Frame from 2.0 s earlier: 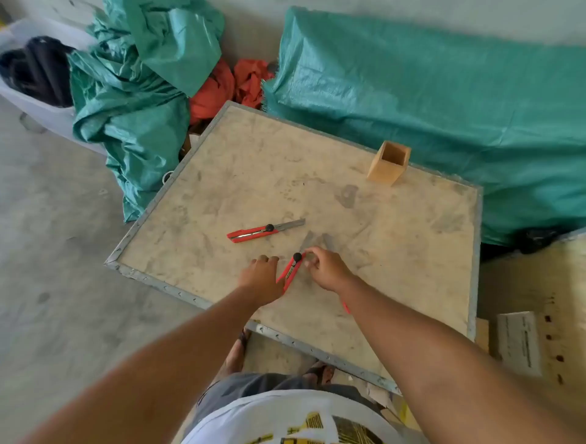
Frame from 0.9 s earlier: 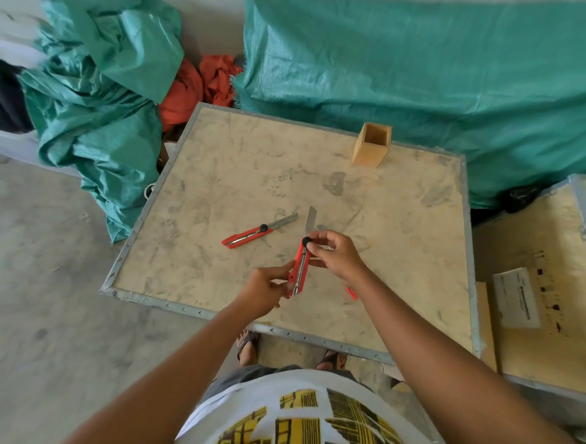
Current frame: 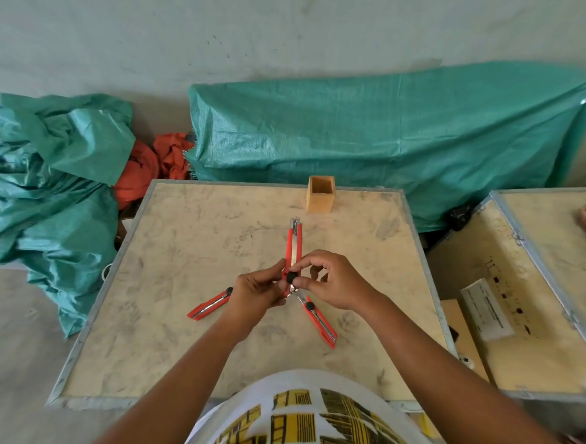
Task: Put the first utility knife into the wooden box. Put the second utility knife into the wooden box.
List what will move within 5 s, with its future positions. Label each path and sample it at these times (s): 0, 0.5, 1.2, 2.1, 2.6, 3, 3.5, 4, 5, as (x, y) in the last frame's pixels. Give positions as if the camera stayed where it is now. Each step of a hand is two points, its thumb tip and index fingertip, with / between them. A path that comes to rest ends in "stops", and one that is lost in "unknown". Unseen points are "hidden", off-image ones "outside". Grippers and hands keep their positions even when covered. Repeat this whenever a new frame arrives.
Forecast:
red utility knife: (293, 255) (302, 264) (309, 247) (334, 166) (325, 180) stops
red utility knife: (216, 301) (216, 301) (216, 301) (216, 301) (216, 301) (216, 301) (216, 301) (215, 294) (254, 252)
left hand: (285, 285)/(286, 262) (285, 293)/(290, 271) (294, 276)/(298, 254) (321, 189)/(309, 169) (316, 193)/(311, 175) (299, 204)/(294, 190) (220, 279)/(218, 266) (205, 309)/(213, 305) (246, 279)/(256, 247)
right hand: (294, 280)/(290, 270) (293, 293)/(294, 279) (313, 252)/(305, 240) (337, 169)/(335, 161) (337, 183)/(333, 173) (320, 207)/(318, 199) (252, 284)/(248, 277) (230, 304)/(231, 287) (265, 241)/(264, 230)

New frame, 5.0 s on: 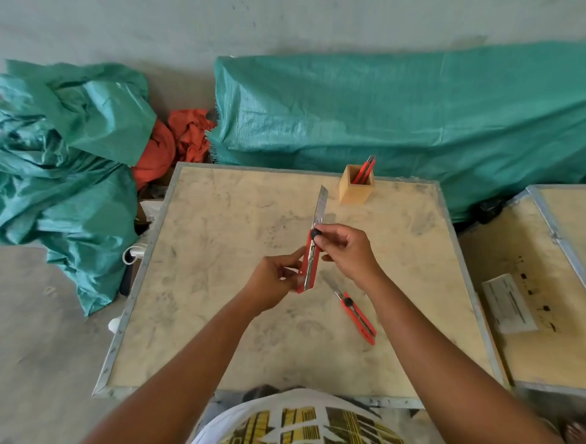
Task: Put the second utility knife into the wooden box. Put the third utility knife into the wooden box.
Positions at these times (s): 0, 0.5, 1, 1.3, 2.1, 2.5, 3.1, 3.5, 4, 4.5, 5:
red utility knife: (311, 254) (365, 251) (371, 233) (375, 224) (393, 224) (393, 186) (382, 154) (369, 166) (371, 172) stops
left hand: (300, 279)/(311, 248) (352, 278)/(357, 258) (356, 260)/(360, 239) (360, 252)/(366, 230) (374, 254)/(378, 233) (374, 212)/(383, 196) (368, 181)/(353, 156) (361, 185)/(360, 169) (360, 197)/(343, 178) (354, 301)/(332, 285) (368, 331)/(367, 321)
right hand: (317, 240)/(315, 228) (364, 259)/(356, 247) (367, 256)/(363, 242) (373, 248)/(368, 233) (393, 236)/(387, 221) (394, 198)/(392, 176) (383, 164)/(383, 149) (373, 176)/(369, 164) (381, 205)/(377, 195) (372, 283)/(359, 276) (361, 309)/(351, 302)

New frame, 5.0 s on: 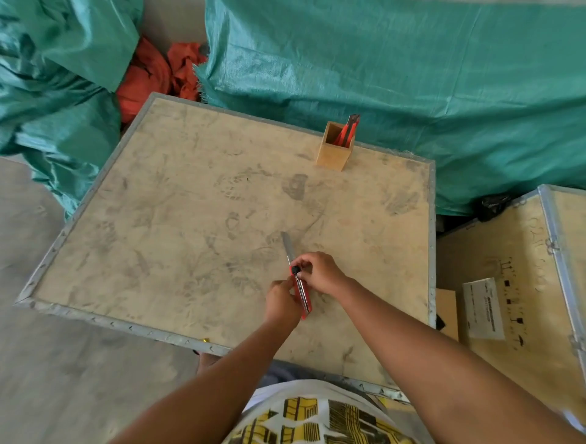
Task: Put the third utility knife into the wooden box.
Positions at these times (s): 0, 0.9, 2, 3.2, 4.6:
red utility knife: (299, 285) (302, 257) (304, 238) (316, 221) (338, 130)
left hand: (301, 300)/(304, 290) (288, 284)/(295, 259) (291, 262)/(300, 245) (296, 246)/(306, 226) (330, 148)/(331, 127)
right hand: (303, 277)/(294, 268) (312, 248)/(307, 235) (303, 261)/(298, 243) (320, 227)/(318, 213) (347, 136)/(343, 121)

